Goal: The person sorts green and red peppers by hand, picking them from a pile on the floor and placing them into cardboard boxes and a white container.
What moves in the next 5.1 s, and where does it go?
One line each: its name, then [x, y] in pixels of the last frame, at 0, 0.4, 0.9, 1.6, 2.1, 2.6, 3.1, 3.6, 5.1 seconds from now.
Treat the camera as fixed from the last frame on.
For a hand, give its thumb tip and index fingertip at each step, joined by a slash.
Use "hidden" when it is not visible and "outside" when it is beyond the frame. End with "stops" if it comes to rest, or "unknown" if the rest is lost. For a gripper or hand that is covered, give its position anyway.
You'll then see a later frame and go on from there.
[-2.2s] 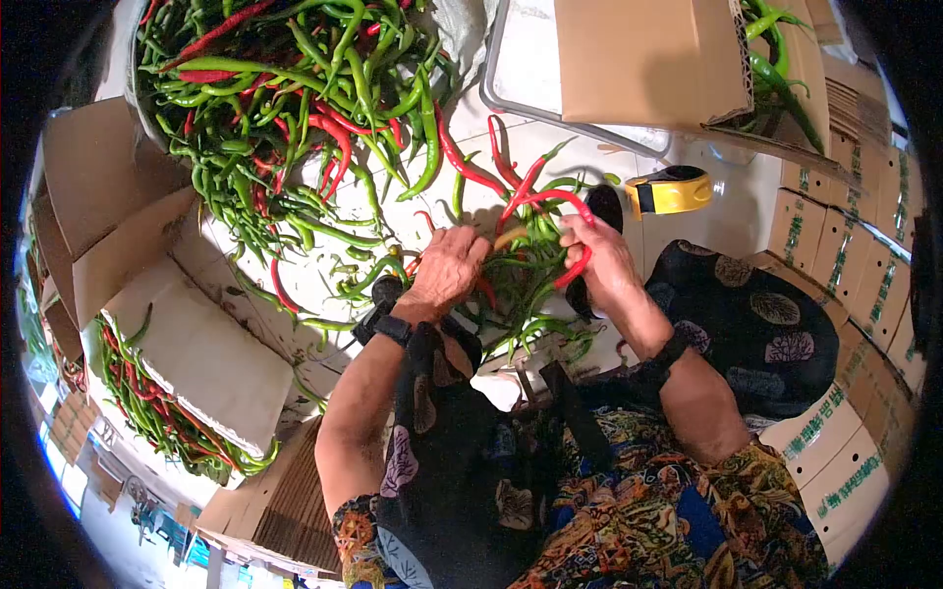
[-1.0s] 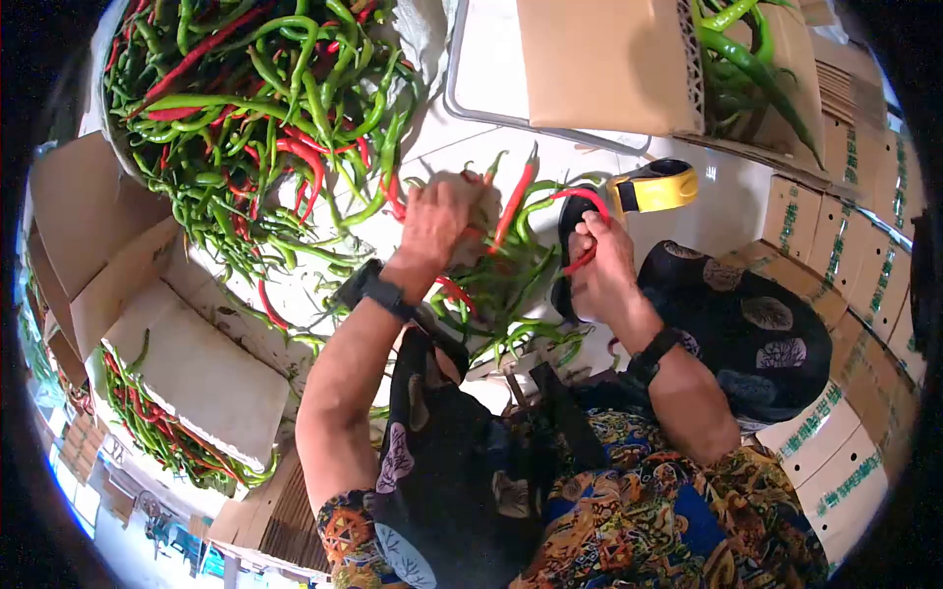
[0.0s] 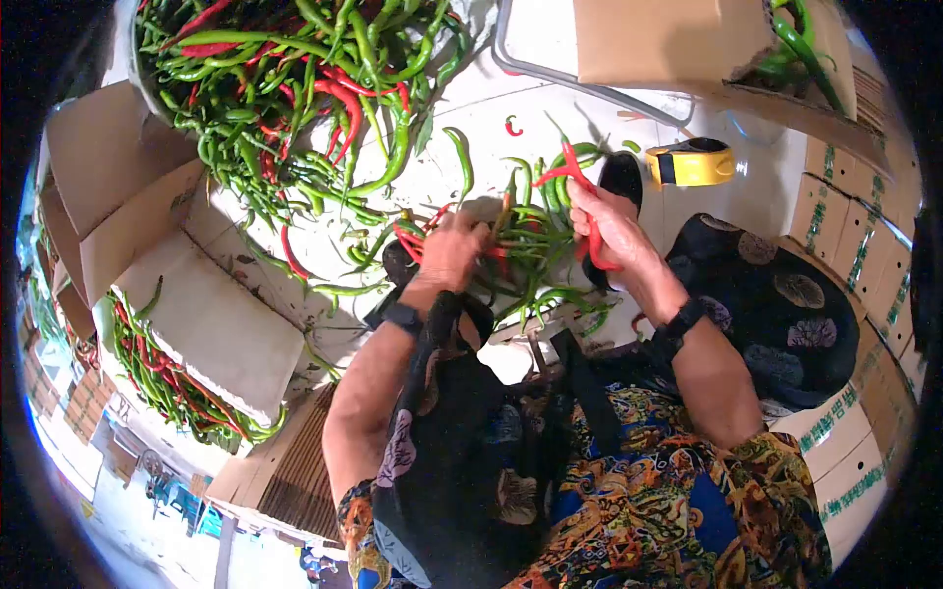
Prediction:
bunch of red peppers: [586, 206] [581, 214] [556, 204] [615, 230] [625, 249] [655, 272] [710, 358] [727, 516] [715, 487]
handful of red and orange peppers: [435, 239] [431, 205] hidden hidden hidden hidden hidden hidden hidden
hooked green pepper: hidden [548, 139] [548, 139] [515, 131] [579, 162] [503, 53] hidden hidden hidden
left hand: [472, 243]/[481, 230] [450, 226]/[438, 214] [564, 269]/[564, 218] [475, 140]/[468, 137] [512, 312]/[550, 278] [440, 313]/[500, 295] unknown
right hand: [570, 184]/[567, 198] [562, 205]/[560, 204] [534, 224]/[540, 202] [618, 216]/[615, 204] [630, 259]/[614, 198] [667, 268]/[634, 216] [765, 335]/[721, 265] [799, 509]/[795, 469] [730, 494]/[729, 461]

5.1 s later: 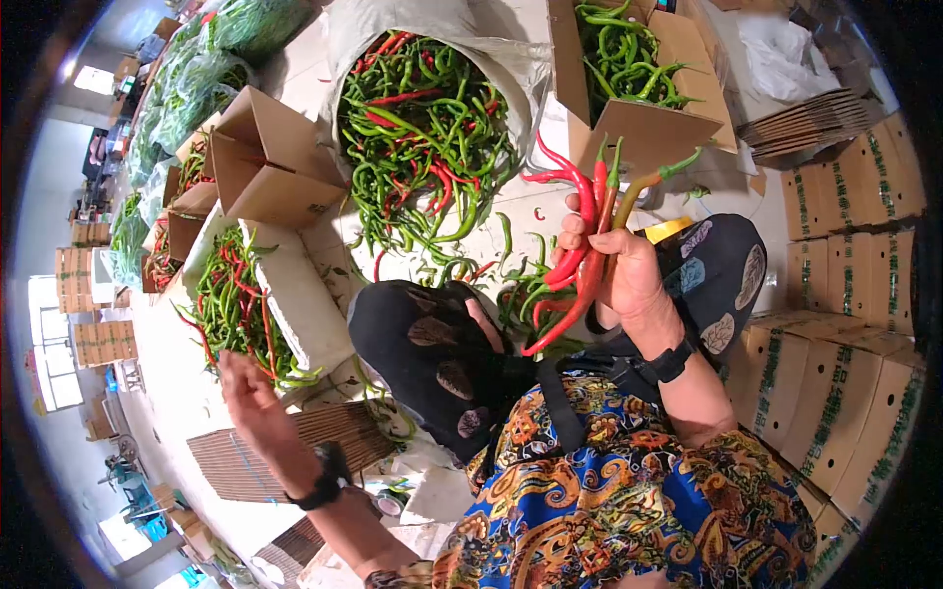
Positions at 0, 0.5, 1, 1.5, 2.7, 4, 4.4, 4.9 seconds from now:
bunch of red peppers: [586, 236] [571, 236] [530, 253] [506, 250] [220, 183] hidden hidden hidden
curved dark green pepper: hidden hidden hidden hidden hidden [488, 244] [521, 236] [521, 225]
left hand: [236, 375]/[232, 357] [531, 307]/[488, 254] [513, 238]/[523, 209] [490, 244]/[493, 203] [202, 169]/[210, 165] [481, 257]/[477, 260] [456, 234]/[454, 226] [462, 236]/[475, 234]
right hand: [604, 245]/[569, 198] [561, 248]/[552, 218] [554, 360]/[531, 344] [620, 329]/[603, 320] [489, 225]/[477, 228] [492, 252]/[493, 258] [532, 235]/[526, 239] [519, 237]/[522, 234]

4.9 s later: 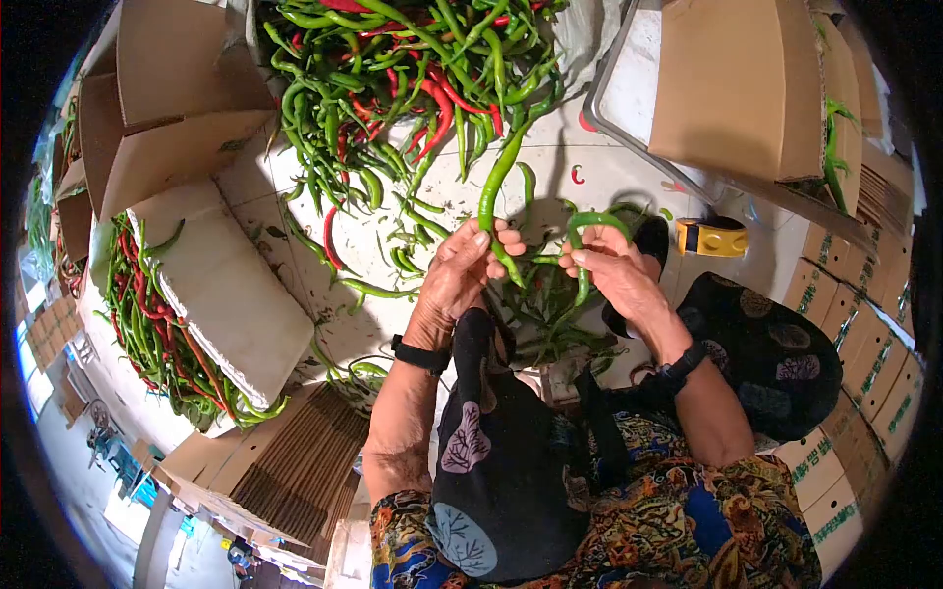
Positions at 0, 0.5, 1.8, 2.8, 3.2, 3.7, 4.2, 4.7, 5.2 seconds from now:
long light green pepper: [491, 199] [535, 218] hidden hidden hidden hidden hidden hidden hidden
thick green pepper: hidden hidden hidden hidden hidden hidden hidden [464, 167] [458, 217]
left hand: [485, 234]/[502, 225] [521, 266]/[543, 258] [402, 251]/[404, 244] [417, 166]/[376, 161] [396, 213]/[372, 206] [377, 153]/[376, 136] [425, 184]/[412, 161] [452, 206]/[447, 200] [470, 257]/[478, 252]
right hand: [580, 252]/[580, 241] [582, 247]/[561, 226] [875, 385]/[859, 320] [558, 246]/[548, 244] [550, 270]/[542, 238] [570, 318]/[572, 314] [549, 265]/[549, 256] [538, 258]/[534, 252] [530, 247]/[522, 240]

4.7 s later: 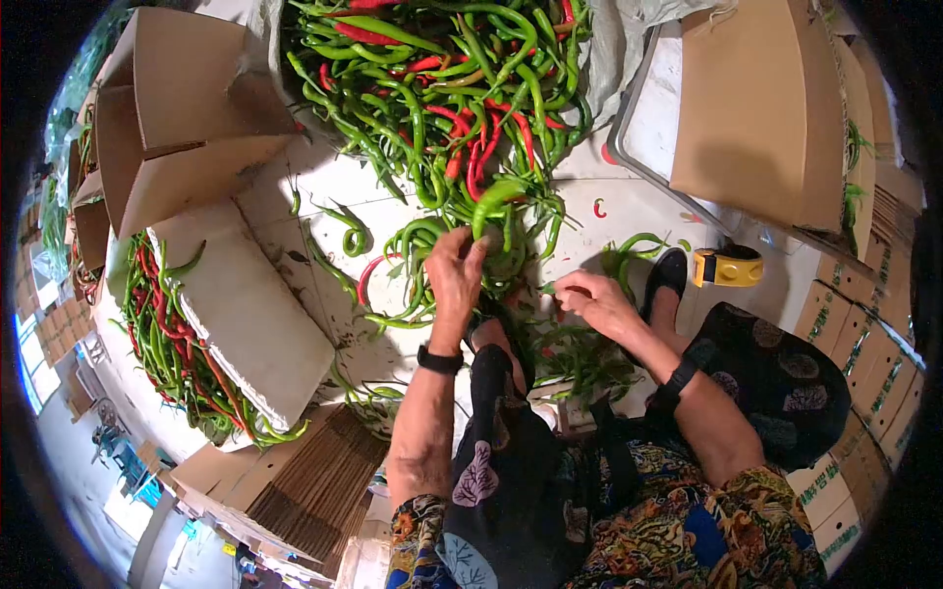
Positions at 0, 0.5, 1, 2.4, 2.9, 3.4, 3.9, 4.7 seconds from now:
thick green pepper: [492, 203] [487, 256] hidden hidden hidden hidden hidden hidden
wavy green pepper: hidden hidden hidden [426, 244] [426, 244] [426, 244] [382, 278] hidden
left hand: [480, 243]/[474, 236] [499, 296]/[507, 291] [386, 298]/[381, 286] [196, 239]/[216, 218] [353, 301]/[350, 296] [389, 321]/[390, 309] [398, 275]/[390, 271] [507, 289]/[500, 270]
right hand: [564, 296]/[560, 289] [558, 286]/[550, 279] [551, 297]/[545, 292] [538, 294]/[530, 290] [540, 298]/[533, 294] [542, 296]/[536, 293] [544, 294]/[538, 290] [544, 291]/[540, 283]

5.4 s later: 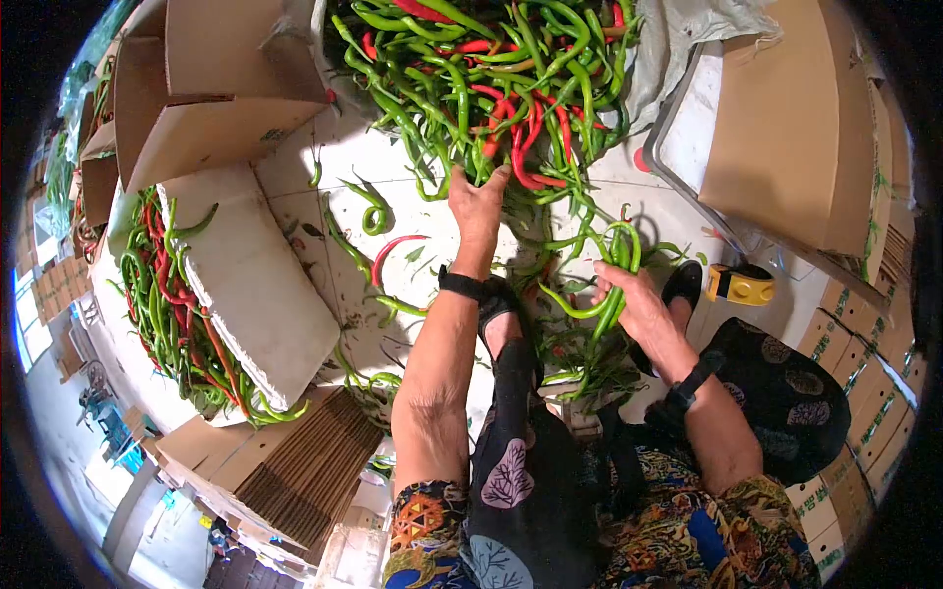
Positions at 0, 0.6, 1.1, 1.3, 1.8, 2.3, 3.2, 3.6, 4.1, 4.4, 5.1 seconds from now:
bunch of curved green peppers: [616, 277] [609, 277] [598, 262] [606, 261] [624, 241] [584, 258] [601, 262] [675, 393] [781, 519] [787, 495] [792, 466]
handful of long green peppers: [469, 155] [459, 258] [502, 262] [531, 265] [544, 271] [525, 272] hidden hidden hidden hidden hidden
small bunch of green peppers: hidden hidden hidden hidden hidden hidden hidden hidden [733, 560] [720, 530] [716, 511]
left hand: [501, 169]/[479, 160] [472, 289]/[478, 275] [513, 295]/[525, 278] [525, 294]/[550, 284] [545, 284]/[563, 264] [531, 255]/[540, 229] [148, 357]/[156, 300] outside/[471, 465] [726, 581]/[727, 541] [737, 531]/[755, 489] [725, 513]/[745, 474]
right hand: [601, 266]/[600, 266] [596, 268]/[592, 268] [574, 273]/[568, 249] [588, 258]/[575, 244] [613, 231]/[605, 218] [560, 279]/[558, 249] [580, 287]/[574, 244] [617, 463]/[623, 399] [739, 554]/[756, 524] [771, 519]/[778, 475] [798, 470]/[796, 443]

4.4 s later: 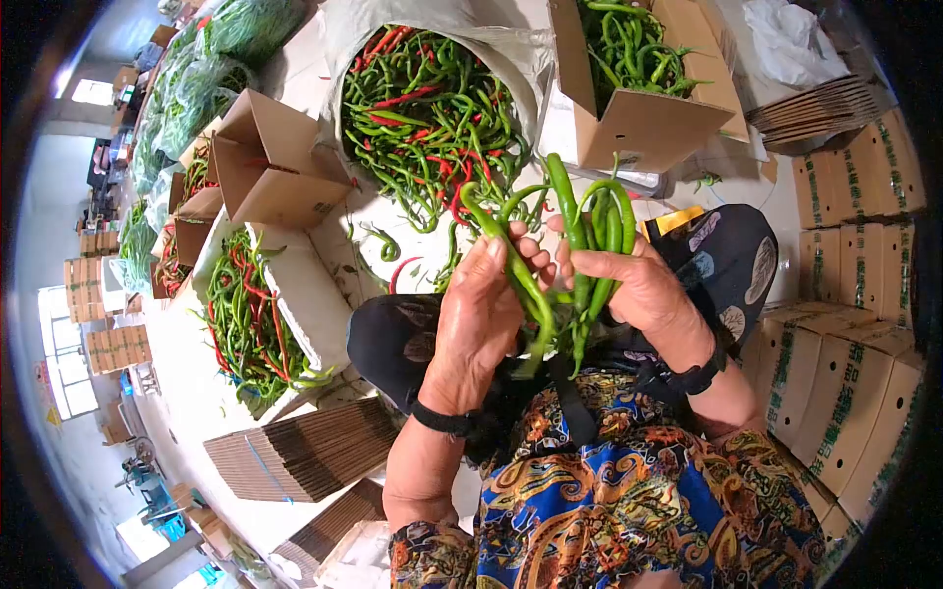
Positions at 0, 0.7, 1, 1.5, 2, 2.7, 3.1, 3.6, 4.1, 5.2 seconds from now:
bunch of curved green peppers: [597, 243] [628, 245] [630, 248] [587, 262] [600, 255] [630, 241] [636, 248] [640, 260] [627, 257] [582, 215]
small bunch of green peppers: [516, 268] [532, 276] [529, 278] [540, 238] [566, 227] [535, 217] [530, 255] [536, 264] [560, 259] hidden
left hand: [496, 238]/[518, 225] [518, 259]/[531, 237] [523, 261]/[536, 236] [551, 257]/[553, 230] [567, 249]/[578, 237] [557, 241]/[553, 227] [574, 274]/[568, 268] [543, 269]/[554, 252] [590, 270]/[584, 250] [582, 226]/[604, 200]
right hand: [580, 258]/[559, 224] [627, 239]/[610, 224] [631, 243]/[613, 228] [571, 282]/[563, 247] [583, 281]/[577, 248] [616, 254]/[597, 222] [637, 232]/[604, 209] [641, 233]/[608, 226] [633, 222]/[605, 213] [685, 260]/[662, 260]

